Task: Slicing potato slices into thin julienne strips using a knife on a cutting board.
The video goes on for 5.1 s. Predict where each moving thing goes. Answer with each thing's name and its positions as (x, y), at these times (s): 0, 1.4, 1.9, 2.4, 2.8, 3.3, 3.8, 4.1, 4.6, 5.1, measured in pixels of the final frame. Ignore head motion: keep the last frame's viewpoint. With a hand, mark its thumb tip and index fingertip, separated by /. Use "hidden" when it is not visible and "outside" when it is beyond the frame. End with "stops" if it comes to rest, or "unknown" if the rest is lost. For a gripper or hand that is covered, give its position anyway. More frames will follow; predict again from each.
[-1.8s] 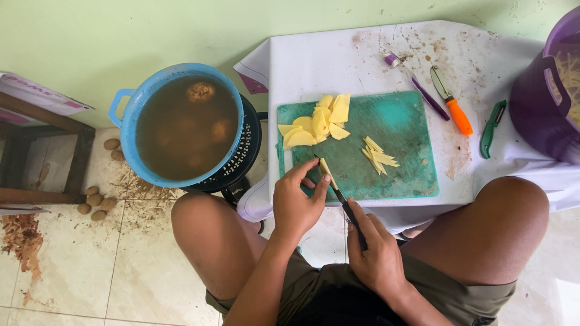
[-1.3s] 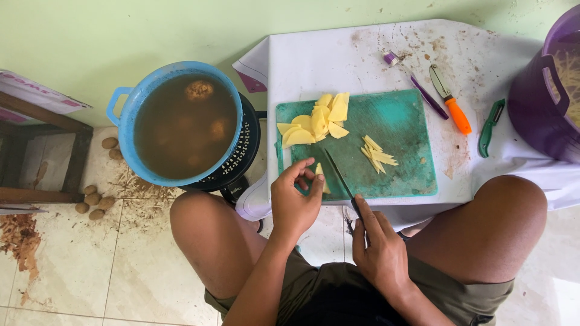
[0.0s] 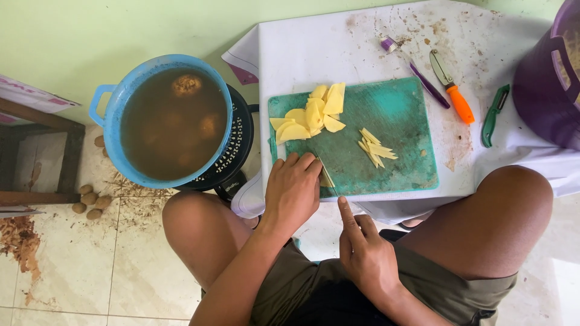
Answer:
black-handled kitchen knife: (338, 195) (339, 199) (334, 192) (349, 199) (339, 199) (331, 190) (347, 201) (337, 202) (334, 200) (347, 198)
right hand: (351, 233)/(344, 199) (352, 236)/(345, 201) (348, 230)/(342, 195) (362, 240)/(357, 206) (353, 238)/(346, 202) (345, 228)/(339, 193) (359, 242)/(355, 208) (350, 241)/(344, 206) (348, 243)/(344, 204) (357, 239)/(352, 203)

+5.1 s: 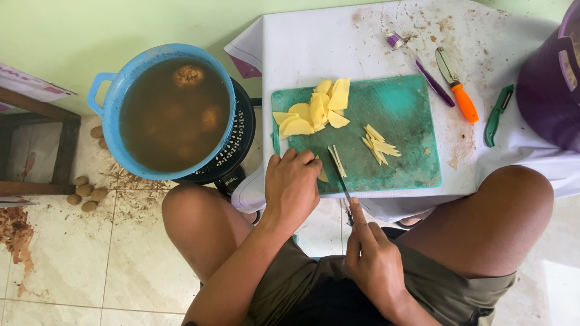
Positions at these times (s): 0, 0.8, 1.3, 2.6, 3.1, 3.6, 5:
black-handled kitchen knife: (348, 195) (335, 197) (340, 199) (337, 199) (339, 190) (337, 197) (334, 200)

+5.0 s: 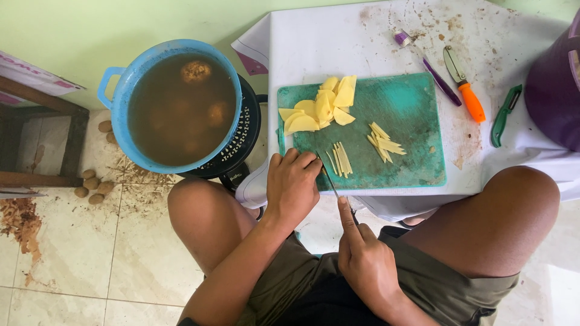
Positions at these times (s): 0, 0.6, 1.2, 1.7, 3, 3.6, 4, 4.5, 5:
black-handled kitchen knife: (337, 195) (345, 194) (334, 193) (347, 201) (346, 205) (368, 188) (393, 180) (388, 179) (388, 179)
bunch of thin potato strips: (341, 159) (341, 159) (341, 159) (341, 159) (341, 159) (351, 154) (378, 140) stops
left hand: (307, 174)/(317, 166) (309, 174)/(316, 165) (307, 173)/(313, 167) (309, 171)/(314, 167) (326, 168)/(326, 143) (323, 161)/(323, 157) (320, 157)/(318, 148) (302, 130)/(306, 110) (302, 132)/(305, 121)
right hand: (351, 237)/(346, 198) (357, 235)/(353, 197) (348, 236)/(344, 197) (362, 247)/(356, 209) (359, 238)/(357, 208) (384, 219)/(380, 190) (404, 209)/(404, 180) (397, 209)/(401, 184) (396, 207)/(400, 182)

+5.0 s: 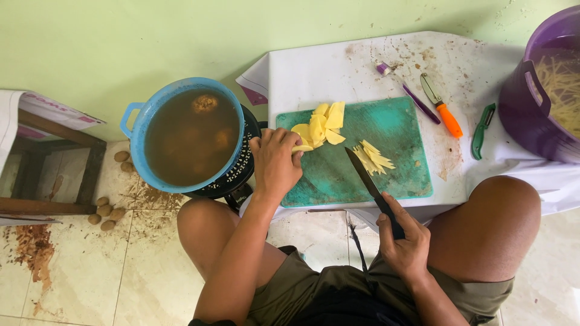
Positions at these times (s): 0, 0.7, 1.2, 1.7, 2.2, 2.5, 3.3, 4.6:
black-handled kitchen knife: (375, 193) (343, 203) (335, 203) (333, 203) (330, 197) (341, 215) (336, 207) (337, 207)
yellow potato slice: (302, 148) (319, 178) (318, 182) stops
left hand: (296, 154)/(298, 145) (316, 180)/(313, 182) (313, 190)/(315, 189) (311, 188)/(316, 189) (312, 187)/(316, 186) (313, 186)/(316, 182) (315, 195)/(317, 182) (313, 190)/(316, 186)
right hand: (384, 219)/(386, 195) (351, 236)/(351, 205) (345, 236)/(342, 205) (345, 242)/(339, 208) (341, 234)/(336, 200) (357, 257)/(349, 224) (354, 245)/(342, 212) (351, 244)/(342, 212)

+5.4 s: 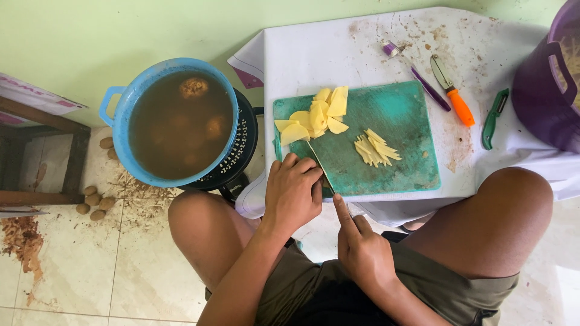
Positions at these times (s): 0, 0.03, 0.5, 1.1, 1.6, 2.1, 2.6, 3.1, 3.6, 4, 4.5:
black-handled kitchen knife: (333, 190) (333, 189) (358, 197) (338, 200) (336, 197) (346, 198) (338, 199) (333, 197) (346, 198) (337, 199) (332, 196)
right hand: (348, 230)/(340, 196) (348, 229)/(340, 195) (370, 237)/(365, 205) (353, 240)/(346, 205) (352, 240)/(344, 204) (359, 239)/(352, 204) (353, 239)/(346, 205) (347, 238)/(341, 202) (360, 242)/(354, 207) (353, 242)/(346, 205) (345, 239)/(340, 203)

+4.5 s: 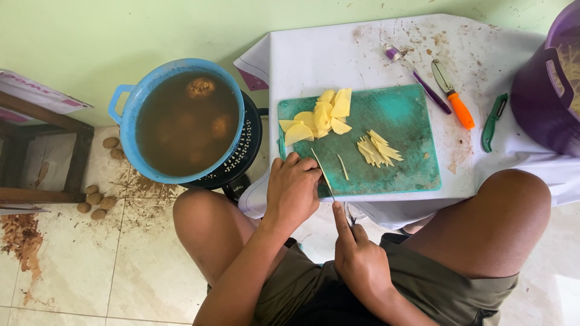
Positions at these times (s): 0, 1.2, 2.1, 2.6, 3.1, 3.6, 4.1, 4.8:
black-handled kitchen knife: (333, 197) (330, 193) (331, 197) (350, 198) (367, 193) (366, 198) (336, 212) (383, 182)
bunch of thin potato strips: (343, 167) (343, 167) (343, 167) (343, 167) (349, 165) (357, 164) (354, 162) (368, 154)
left hand: (311, 181)/(317, 176) (309, 183)/(316, 177) (308, 182)/(313, 178) (309, 180)/(315, 181) (348, 195)/(340, 172) (364, 200)/(356, 166) (291, 159)/(297, 140) (298, 158)/(301, 143)
right hand: (345, 239)/(340, 203) (345, 234)/(338, 199) (345, 239)/(338, 202) (366, 242)/(358, 210) (381, 226)/(367, 202) (380, 228)/(365, 205) (351, 241)/(348, 215) (400, 209)/(397, 183)

